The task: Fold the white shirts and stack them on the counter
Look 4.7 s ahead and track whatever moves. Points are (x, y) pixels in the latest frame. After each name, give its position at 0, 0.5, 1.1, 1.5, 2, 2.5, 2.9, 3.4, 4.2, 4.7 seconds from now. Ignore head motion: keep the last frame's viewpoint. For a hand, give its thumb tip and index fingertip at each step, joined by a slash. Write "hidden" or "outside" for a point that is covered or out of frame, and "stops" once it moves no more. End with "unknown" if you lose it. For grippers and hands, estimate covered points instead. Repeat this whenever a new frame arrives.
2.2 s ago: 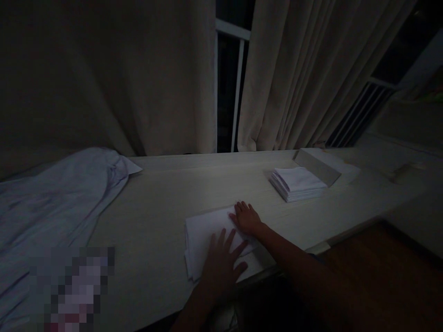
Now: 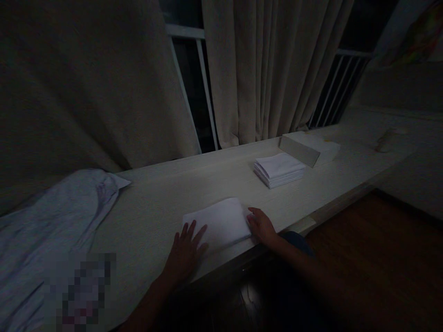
folded white shirt: (217, 226) (213, 222) (213, 224) (213, 224) (220, 226) (222, 224) (222, 224) (224, 224) (233, 222) (235, 220)
left hand: (204, 246)/(206, 230) (206, 249)/(204, 231) (206, 249)/(204, 231) (209, 250)/(205, 230) (208, 250)/(205, 231) (208, 250)/(204, 231) (209, 250)/(204, 231) (209, 251)/(205, 231) (214, 237)/(213, 221) (227, 237)/(222, 219)
right hand: (250, 218)/(248, 209) (246, 231)/(240, 217) (220, 208)/(227, 197) (231, 235)/(228, 218) (251, 245)/(248, 235) (247, 240)/(250, 234) (246, 241)/(247, 233) (243, 236)/(248, 234) (252, 227)/(247, 221) (256, 230)/(250, 221)

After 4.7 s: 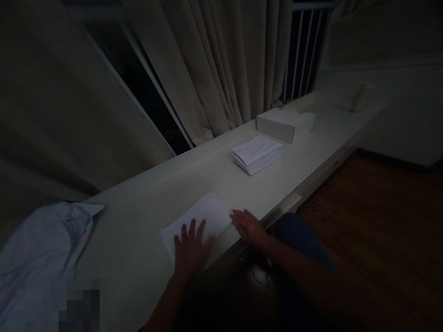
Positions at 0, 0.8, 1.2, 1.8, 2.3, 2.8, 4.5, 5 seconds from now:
folded white shirt: (199, 219) (199, 219) (193, 231) (198, 228) (198, 237) (195, 239) (184, 270) (192, 254)
left hand: (210, 237)/(203, 221) (161, 263)/(155, 255) (176, 272)/(178, 258) (177, 269)/(179, 252) (177, 263)/(174, 249) (189, 260)/(186, 243) unknown
right hand: (236, 223)/(231, 216) (237, 209)/(235, 206) (226, 224)/(223, 220) (229, 216)/(228, 213) (231, 223)/(231, 217) (231, 223)/(230, 219) (221, 239)/(222, 231) (228, 215)/(229, 208)

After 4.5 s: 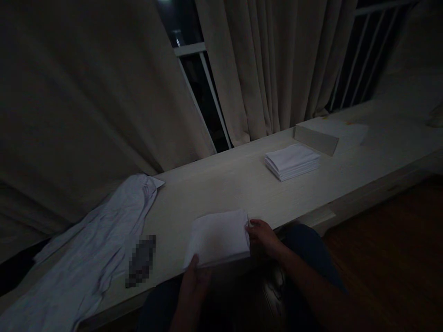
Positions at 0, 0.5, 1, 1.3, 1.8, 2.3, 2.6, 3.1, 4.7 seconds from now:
folded white shirt: (218, 238) (224, 230) (222, 228) (222, 229) (222, 230) (221, 229) (222, 228) (224, 225) (225, 230)
right hand: (247, 227)/(248, 222) (255, 209)/(256, 205) (243, 210)/(244, 211) (241, 206)/(243, 209) (236, 205)/(244, 206) (233, 205)/(241, 206) (238, 207)/(241, 204) (235, 195)/(234, 185) (254, 226)/(259, 226)

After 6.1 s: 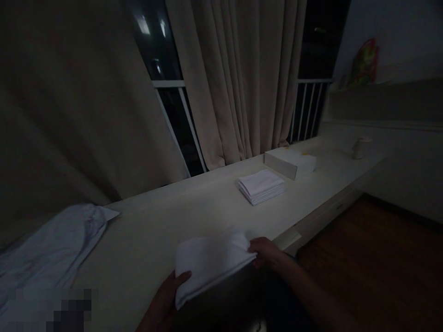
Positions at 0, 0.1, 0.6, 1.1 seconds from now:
folded white shirt: (212, 264) (224, 236) (259, 171) (260, 178)
right hand: (250, 251)/(252, 250) (258, 228)/(259, 228) (279, 170)/(280, 171) (282, 176)/(284, 177)

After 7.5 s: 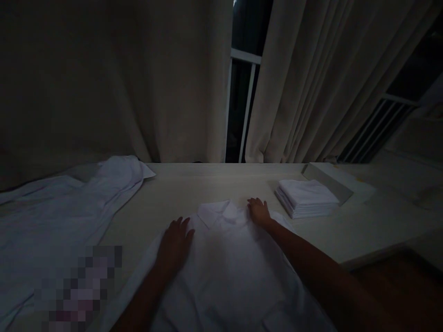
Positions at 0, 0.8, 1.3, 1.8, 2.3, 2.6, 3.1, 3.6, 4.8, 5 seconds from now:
white long-sleeved collared shirt: (232, 272) (228, 271) (223, 270) (226, 278) (226, 280) (221, 277) (224, 273) (223, 272) (223, 267) (224, 268)
left hand: (192, 233)/(188, 222) (202, 235)/(200, 223) (205, 239)/(205, 226) (201, 228)/(197, 222) (206, 232)/(207, 226) (202, 229)/(208, 225) (190, 222)/(194, 216) (190, 218)/(191, 217) (191, 225)/(193, 219) (186, 225)/(186, 229)
right hand: (250, 206)/(248, 202) (246, 205)/(245, 202) (227, 221)/(231, 209) (245, 226)/(244, 220) (238, 237)/(237, 226) (227, 222)/(228, 210) (232, 210)/(230, 207) (221, 206)/(227, 211) (244, 206)/(247, 205) (249, 209)/(252, 205)

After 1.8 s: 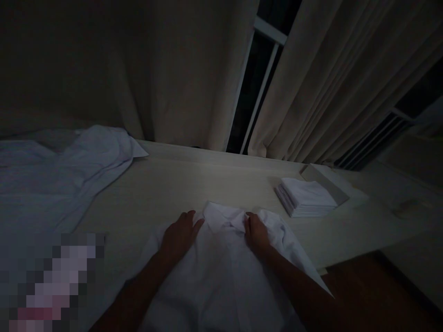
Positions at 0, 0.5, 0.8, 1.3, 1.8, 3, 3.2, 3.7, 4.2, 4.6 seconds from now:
white long-sleeved collared shirt: (225, 274) (225, 277) (223, 274) (227, 271) (228, 271) (228, 264) (228, 265) (224, 262) (222, 266) (221, 266)
left hand: (201, 219)/(195, 213) (207, 225)/(207, 218) (204, 221)/(210, 217) (191, 212)/(195, 207) (192, 209)/(191, 206) (192, 215)/(193, 209) (185, 215)/(184, 219) (180, 205)/(175, 201) (214, 234)/(214, 218) unknown
right hand: (248, 221)/(246, 215) (240, 232)/(240, 221) (231, 217)/(232, 203) (236, 203)/(234, 200) (228, 199)/(233, 205) (253, 202)/(255, 201) (256, 205)/(259, 201) (248, 193)/(248, 189) (221, 220)/(226, 219) (223, 216)/(223, 218)

